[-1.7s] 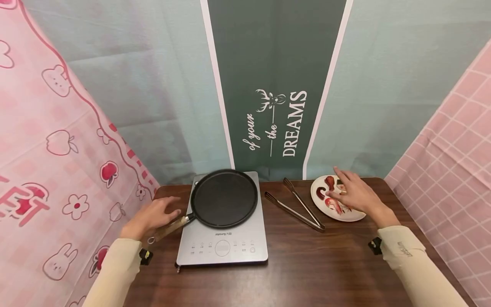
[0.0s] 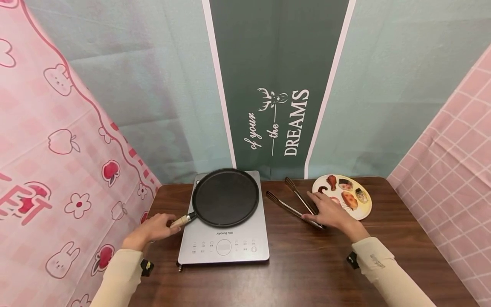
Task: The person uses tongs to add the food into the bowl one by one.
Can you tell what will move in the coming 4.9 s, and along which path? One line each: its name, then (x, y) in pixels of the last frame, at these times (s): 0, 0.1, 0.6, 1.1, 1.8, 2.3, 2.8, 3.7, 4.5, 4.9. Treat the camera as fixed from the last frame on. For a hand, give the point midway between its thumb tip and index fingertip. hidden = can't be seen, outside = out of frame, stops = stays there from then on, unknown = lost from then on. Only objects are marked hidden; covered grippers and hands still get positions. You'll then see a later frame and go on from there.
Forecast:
metal tongs: (298, 206) (298, 206) (298, 206) (298, 205) (298, 205) (299, 204) (300, 202) (304, 200) (315, 199) (321, 201)
right hand: (311, 206) (311, 207) (308, 211) (308, 209) (310, 211) (312, 211) (314, 207) (316, 209) (329, 209) (336, 208)

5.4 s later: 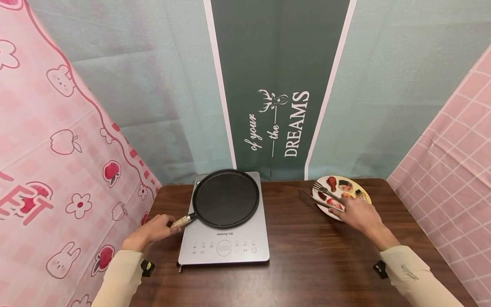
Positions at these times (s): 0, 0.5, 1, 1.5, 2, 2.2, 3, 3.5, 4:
metal tongs: (328, 201) (334, 201) (337, 202) (339, 204) (340, 205) stops
right hand: (343, 210) (348, 206) (350, 206) (358, 214) stops

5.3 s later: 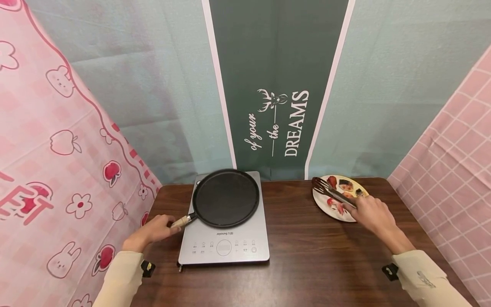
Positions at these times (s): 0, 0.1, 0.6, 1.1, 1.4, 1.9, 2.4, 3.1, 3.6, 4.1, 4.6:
metal tongs: (339, 196) (338, 195) (334, 193) (329, 190) (325, 189) (319, 188) (313, 185) (305, 184) (300, 183) (294, 183) (290, 184)
curved dark red food piece: (318, 183) (317, 182) (313, 179) (307, 177) (304, 176) (299, 174) (292, 173) (284, 171) (279, 172) (272, 171) (268, 172)
right hand: (357, 210) (358, 209) (349, 203) (345, 203) (342, 203) (334, 199) (327, 197) (319, 194) (314, 195) (308, 193) (304, 194)

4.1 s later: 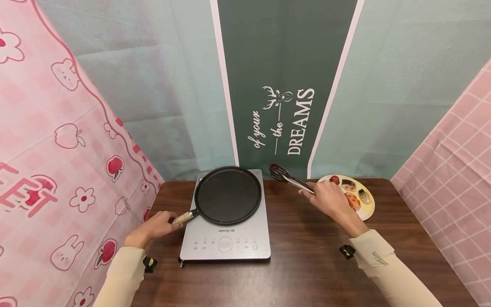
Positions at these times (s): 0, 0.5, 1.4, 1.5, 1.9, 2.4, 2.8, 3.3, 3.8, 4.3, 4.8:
metal tongs: (297, 182) (293, 183) (281, 182) (278, 183) (270, 184) (262, 186) (257, 189) (253, 191) stops
curved dark red food piece: (275, 170) (271, 170) (259, 171) (257, 172) (249, 173) (241, 175) (236, 179) (233, 181) stops
right hand: (311, 193) (307, 193) (295, 191) (292, 192) (284, 193) (276, 196) (270, 197) (265, 198) (265, 200) stops

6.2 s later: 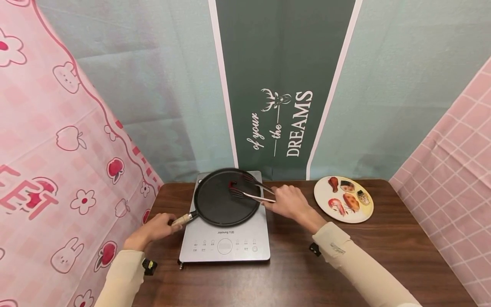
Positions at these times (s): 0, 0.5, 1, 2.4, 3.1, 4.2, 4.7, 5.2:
metal tongs: (260, 193) (268, 192) (280, 193) (307, 197) (319, 200) (333, 204) (342, 205) (348, 206)
right hand: (275, 202) (284, 202) (293, 202) (321, 208) (333, 212) (349, 213) (356, 214) (365, 215)

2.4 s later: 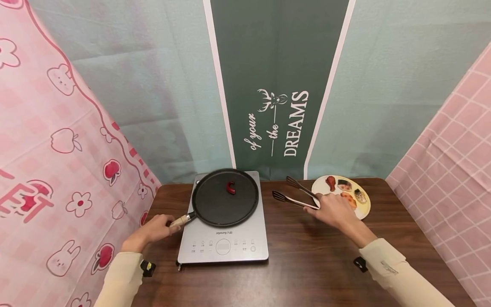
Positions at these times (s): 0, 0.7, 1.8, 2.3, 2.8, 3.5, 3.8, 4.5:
metal tongs: (305, 197) (316, 200) (330, 203) (339, 204) (345, 205) (353, 211) (356, 212) (357, 214)
right hand: (318, 207) (330, 211) (346, 212) (353, 213) (362, 214) (371, 219) (374, 221) (376, 225)

